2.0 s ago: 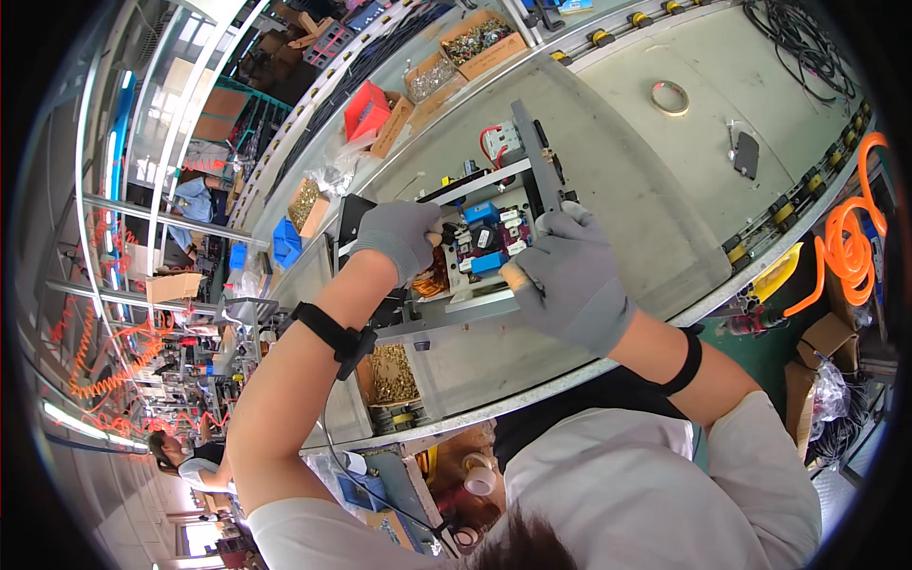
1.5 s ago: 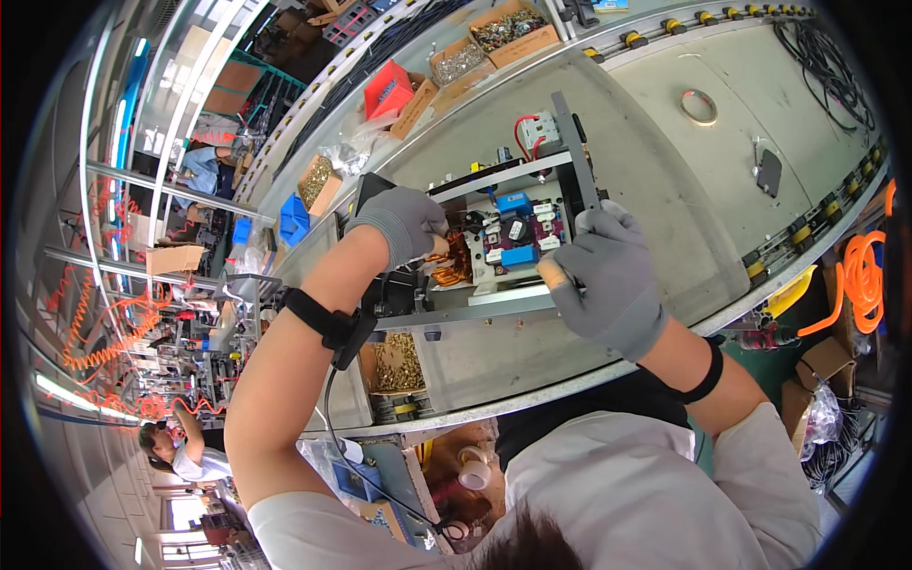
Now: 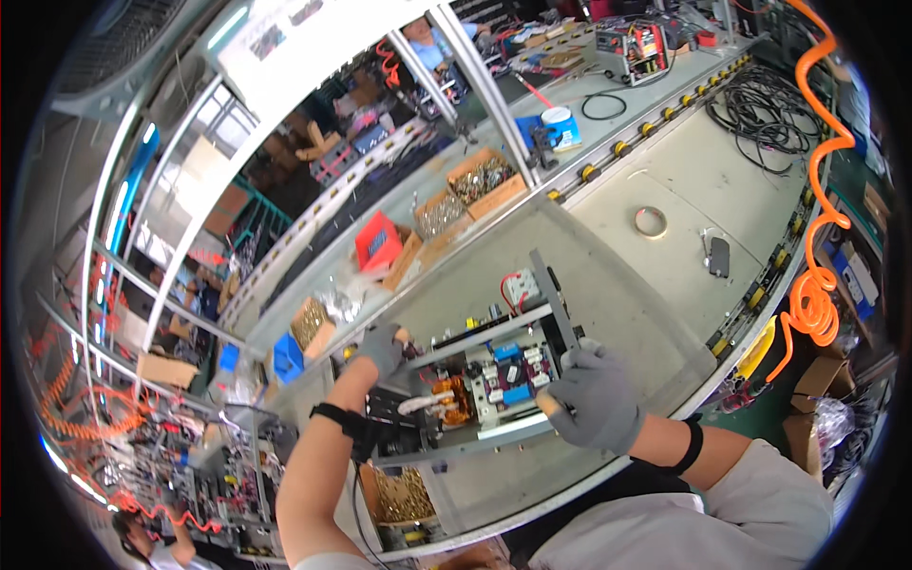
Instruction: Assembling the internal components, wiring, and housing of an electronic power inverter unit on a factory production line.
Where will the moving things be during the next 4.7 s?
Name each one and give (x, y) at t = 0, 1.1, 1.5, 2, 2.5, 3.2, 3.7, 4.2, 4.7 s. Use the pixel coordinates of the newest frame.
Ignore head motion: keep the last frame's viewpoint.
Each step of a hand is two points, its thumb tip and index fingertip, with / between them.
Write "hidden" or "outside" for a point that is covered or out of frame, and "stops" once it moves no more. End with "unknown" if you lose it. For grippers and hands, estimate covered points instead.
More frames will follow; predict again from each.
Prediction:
gray inverter chassis with copper coil and blue capacitors: (477, 382) (461, 373) (461, 374) (478, 375) (480, 380) (479, 378) (478, 377) (478, 381) (485, 377)
left hand: (401, 336)/(398, 332) (406, 347)/(409, 333) (399, 359)/(412, 339) (407, 341)/(413, 319) (405, 355)/(406, 342) (419, 337)/(421, 312) (457, 385)/(460, 375) (429, 380)/(431, 367) (362, 467)/(350, 454)
right hand: (552, 402)/(558, 400) (546, 398)/(551, 399) (548, 404)/(555, 406) (553, 392)/(558, 390) (556, 396)/(559, 393) (555, 395)/(561, 393) (554, 396)/(559, 394) (551, 397)/(557, 391) (581, 373)/(582, 369)

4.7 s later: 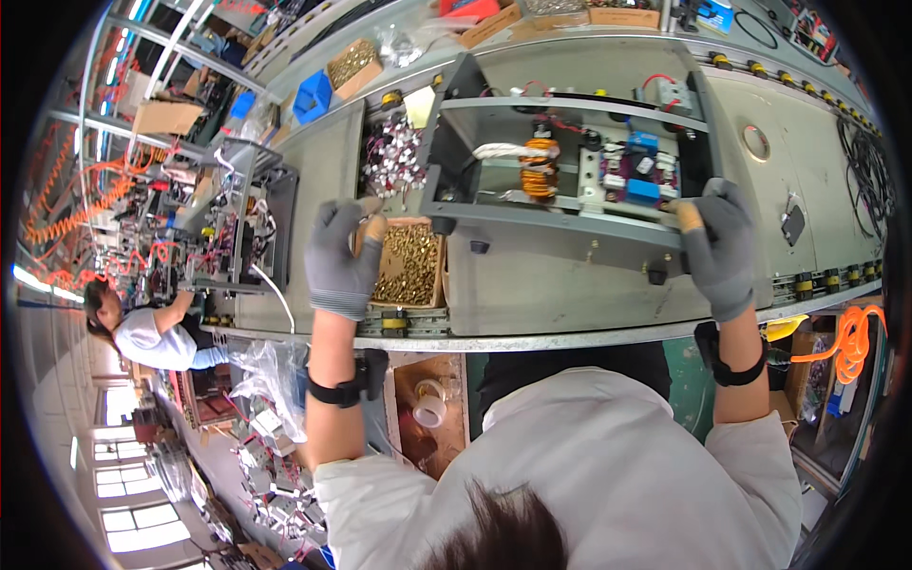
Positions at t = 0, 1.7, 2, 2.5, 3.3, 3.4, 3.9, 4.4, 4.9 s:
gray inverter chassis with copper coil and blue capacitors: (567, 168) (664, 156) (669, 162) stops
red pneumatic screwdriver with orange coiled hose: (756, 350) (756, 350) (756, 350) (756, 350) (833, 360) (832, 323) (777, 264) (775, 262) (775, 270)
left hand: (384, 222)/(373, 203) (475, 258)/(478, 244) (466, 252)/(470, 241) (469, 245)/(469, 236) (592, 290)/(584, 292) (626, 300)/(618, 304) (605, 289)/(599, 301) (606, 279)/(605, 284) (590, 275)/(593, 294)
right hand: (689, 215)/(686, 212) (784, 225)/(781, 210) (733, 346)/(741, 334) (711, 358)/(742, 352) (814, 347)/(824, 326) (816, 336)/(822, 289) (759, 277)/(755, 243) (757, 273)/(755, 242) (750, 279)/(752, 242)

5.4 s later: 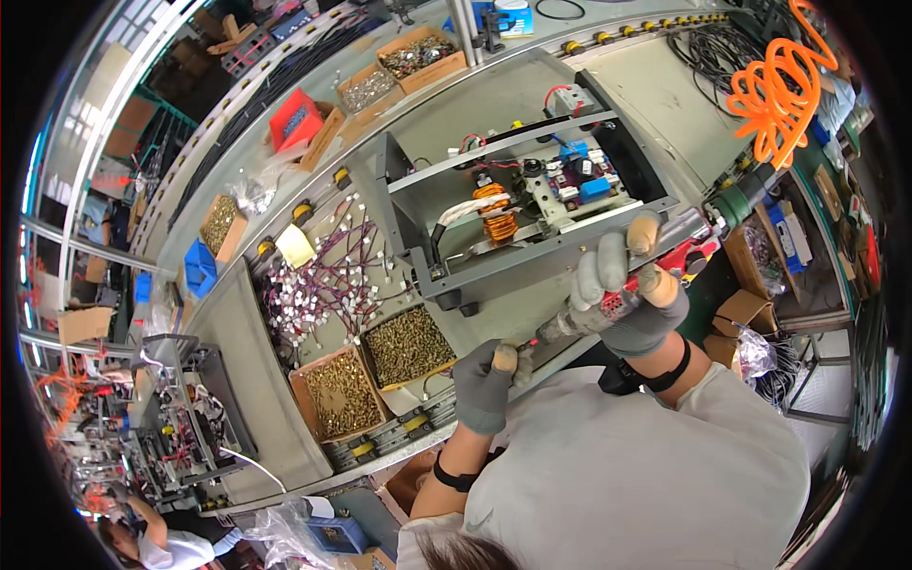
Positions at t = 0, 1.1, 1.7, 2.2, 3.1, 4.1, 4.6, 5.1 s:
gray inverter chassis with copper coil and blue capacitors: (520, 207) (520, 207) (545, 180) (523, 206) stops
red pneumatic screwdriver with orange coiled hose: (641, 278) (639, 244) (644, 210) (702, 147) (716, 136) (629, 191) (703, 193) (748, 164)
gray-green conveyor pallet: (534, 214) (534, 214) (542, 213) (547, 181) stops
gray-green conveyor pallet: (235, 385) (235, 385) (235, 385) (235, 385) (232, 399) (200, 411) (200, 411) hidden
left hand: (511, 350)/(520, 349) (446, 378)/(431, 356) (522, 335)/(503, 320) (372, 313)/(355, 303) (305, 412)/(299, 412) (331, 340)/(315, 334) (374, 270)/(367, 245) (503, 195)/(494, 187)
right hand: (656, 279)/(643, 247) (639, 246)/(633, 213) (621, 229)/(616, 192) (688, 160)/(683, 142) (704, 151)/(699, 136) (613, 226)/(614, 203) (687, 216)/(661, 171) (756, 148)/(735, 117)

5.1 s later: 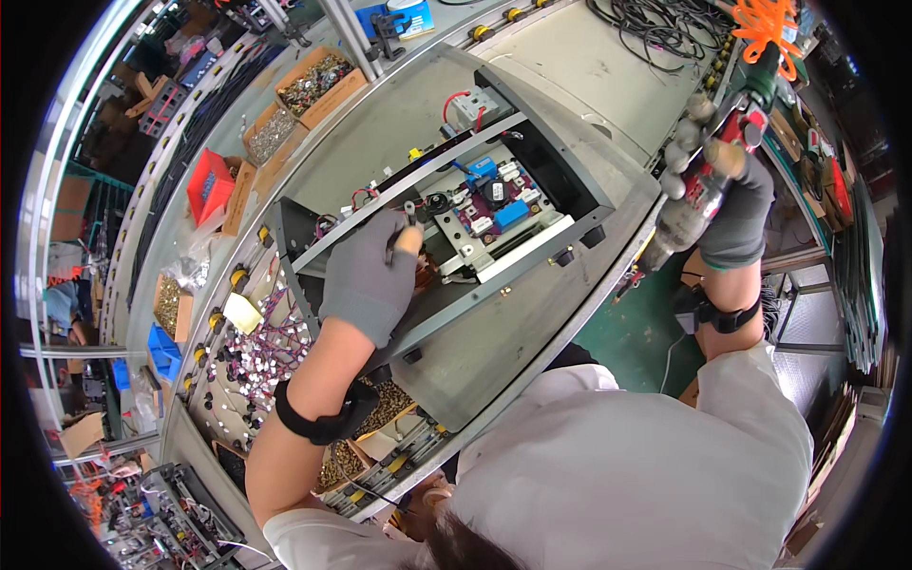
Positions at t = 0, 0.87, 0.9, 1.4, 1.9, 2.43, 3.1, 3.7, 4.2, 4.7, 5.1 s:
gray inverter chassis with copper coil and blue capacitors: (449, 228) (449, 228) (449, 228) (449, 228) (449, 228) (449, 228) (449, 228) (438, 242) (478, 183) (568, 63) (615, 55)
red pneumatic screwdriver with orange coiled hose: (708, 171) (550, 58) (549, 60) (486, 79) (461, 91) (429, 96) (389, 95) (725, 247) (654, 308) (656, 319) (678, 299)
gray-green conveyor pallet: (470, 242) (470, 242) (470, 242) (470, 242) (470, 242) (470, 242) (470, 242) (459, 250) (478, 200) (567, 103) (587, 72)
left hand: (418, 244)/(409, 235) (406, 229)/(408, 216) (407, 232)/(405, 221) (418, 235)/(414, 229) (417, 229)/(414, 225) (420, 223)/(416, 221) (414, 236)/(409, 232) (400, 371)/(377, 332) (453, 309)/(423, 266) (595, 132)/(587, 82) (512, 335)/(516, 280)
right hand: (717, 147)/(686, 104) outside (543, 4)/outside (444, 79)/(423, 57) (424, 100)/(404, 72) (385, 141)/(388, 114) (355, 140)/(350, 110) (715, 263)/(705, 212) (628, 335)/(627, 310) (628, 341)/(629, 318) (655, 310)/(661, 283)

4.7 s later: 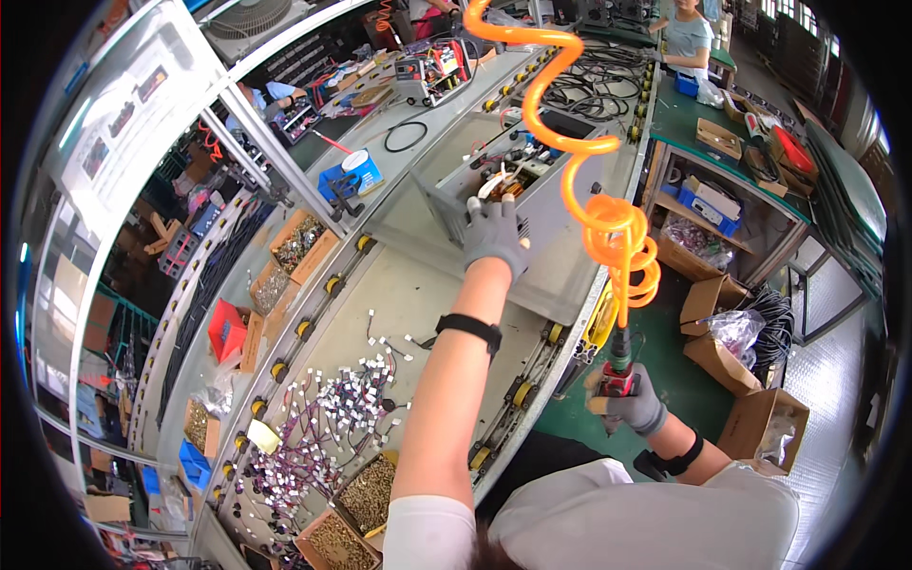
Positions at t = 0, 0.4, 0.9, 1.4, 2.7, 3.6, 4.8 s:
gray inverter chassis with copper coil and blue capacitors: (506, 178) (546, 153) (546, 153) (546, 153) (589, 151) (584, 148) (562, 156)
red pneumatic screwdriver with orange coiled hose: (617, 382) (650, 355) (617, 339) hidden hidden hidden hidden
gray-green conveyor pallet: (520, 214) (532, 177) (532, 177) (532, 177) (532, 177) (532, 177) (543, 190)
left hand: (523, 238)/(503, 197) (495, 431)/(487, 384) (488, 517)/(444, 484) (471, 521)/(452, 498) (574, 196)/(532, 194) (575, 203)/(544, 198) (518, 245)/(507, 251)
right hand: (594, 410)/(590, 389) (629, 374)/(630, 347) (600, 356)/(603, 335) (634, 315)/(635, 288) (633, 195)/(610, 185) (627, 199)/(618, 191) (576, 276)/(581, 243)

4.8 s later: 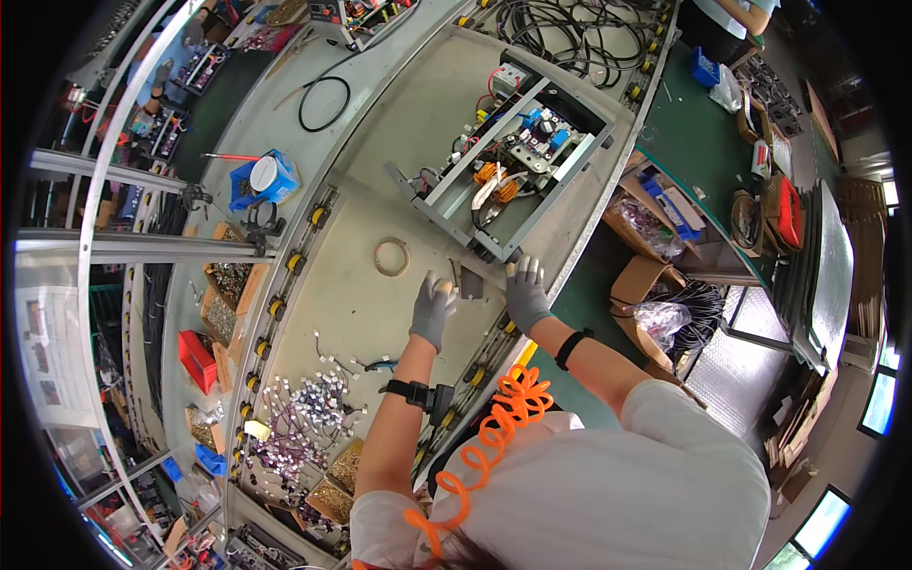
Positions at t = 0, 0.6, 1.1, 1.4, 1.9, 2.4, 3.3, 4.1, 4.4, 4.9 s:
gray inverter chassis with copper coil and blue capacitors: (510, 164) (549, 102) (538, 85) stops
gray inverter chassis with purple board and red wires: hidden hidden (268, 564) (268, 564) (268, 564) (268, 564) (269, 553) (282, 499) (285, 505) (305, 500)
gray-green conveyor pallet: (484, 164) (513, 106) (533, 82) (533, 82) (533, 82) hidden hidden hidden hidden hidden
gray-green conveyor pallet: hidden hidden (280, 544) (280, 544) (280, 544) (278, 542) (284, 519) (309, 469) stops
left hand: (444, 285)/(434, 272) (389, 428)/(380, 421) (403, 454)/(401, 448) (402, 476)/(401, 471) (354, 506)/(352, 505) (327, 533)/(321, 536) (348, 496)/(352, 496) (345, 490)/(351, 477) (362, 446)/(371, 436) (353, 494)/(357, 486)
right hand: (503, 294)/(513, 261) (561, 212)/(557, 184) (567, 275)/(559, 259) (580, 303)/(572, 293) (506, 401)/(505, 395) (418, 421)/(419, 413) (435, 433)/(437, 422) (401, 405)/(401, 399) (396, 424)/(380, 397) (387, 420)/(387, 405)

